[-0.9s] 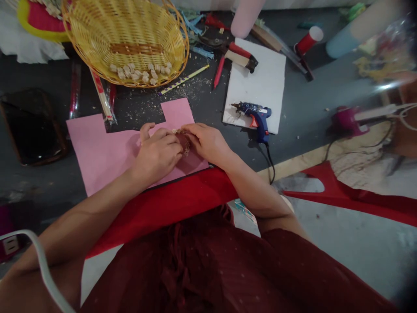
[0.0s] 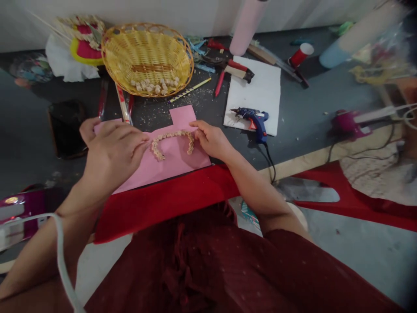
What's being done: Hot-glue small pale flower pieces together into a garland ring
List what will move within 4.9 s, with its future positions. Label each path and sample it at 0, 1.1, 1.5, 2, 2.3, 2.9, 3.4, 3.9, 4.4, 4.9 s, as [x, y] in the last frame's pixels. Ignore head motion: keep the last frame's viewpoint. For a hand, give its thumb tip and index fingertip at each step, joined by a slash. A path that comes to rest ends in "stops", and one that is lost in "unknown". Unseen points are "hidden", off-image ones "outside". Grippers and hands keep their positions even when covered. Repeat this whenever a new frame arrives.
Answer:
pale flower garland: [173, 135] [161, 138] stops
small pale flower piece: hidden hidden [157, 91] [169, 160] [168, 158] [166, 159] stops
right hand: [198, 131]/[188, 125] [156, 91]/[160, 91] [157, 91]/[160, 95] [170, 162]/[174, 160] [171, 162]/[170, 154] [168, 161]/[169, 157] [169, 161]/[168, 158] [167, 160]/[169, 159] [167, 161]/[172, 161] [166, 162]/[171, 162]

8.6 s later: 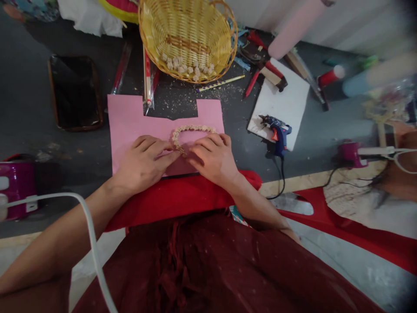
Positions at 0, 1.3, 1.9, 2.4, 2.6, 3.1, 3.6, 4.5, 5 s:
left hand: [167, 158]/[181, 153] [173, 167]/[181, 165] [172, 168]/[181, 166] [174, 168]/[178, 167] stops
right hand: [189, 157]/[191, 152] [283, 156]/[290, 150] [284, 152]/[294, 146] [195, 160]/[197, 155] [187, 160]/[192, 154] [188, 156]/[190, 155] stops

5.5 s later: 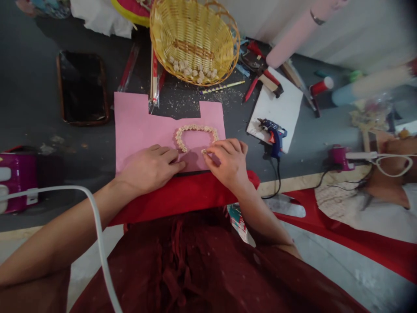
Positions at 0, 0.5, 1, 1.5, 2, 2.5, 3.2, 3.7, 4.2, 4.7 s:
small pale flower piece: [204, 151] [190, 154] stops
right hand: [205, 153]/[206, 152] [195, 157]/[192, 154] [192, 156]/[191, 155] [192, 157]/[194, 157] [192, 157]/[193, 157] [192, 157]/[192, 156] [192, 158]/[191, 153] [190, 157]/[191, 155] [191, 157]/[192, 156] [190, 157]/[193, 157]

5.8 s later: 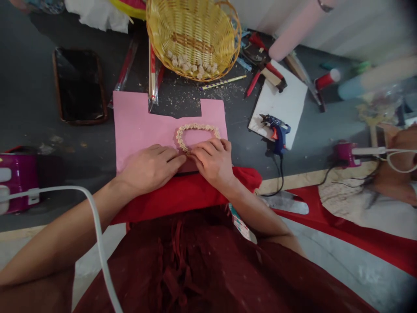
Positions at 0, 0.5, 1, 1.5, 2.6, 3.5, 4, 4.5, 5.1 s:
right hand: [191, 155]/[192, 153] [191, 155]/[193, 154] [195, 154]/[189, 153] [191, 157]/[192, 154] [189, 157]/[191, 155] [190, 154]/[192, 154] [189, 154]/[191, 153] [192, 151]/[193, 153] [221, 158]/[218, 156]

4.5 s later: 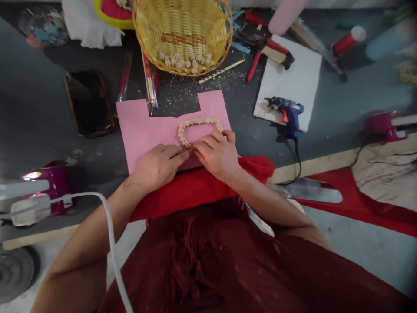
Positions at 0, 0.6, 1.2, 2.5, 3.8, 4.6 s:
blue hot glue gun: [289, 110] [289, 110] [289, 110] [250, 123] [222, 131] [224, 130]
right hand: [195, 147]/[196, 149] [225, 150]/[222, 149] [299, 137]/[303, 129] [255, 139]/[253, 123] [228, 144]/[223, 130] [228, 145]/[224, 128]

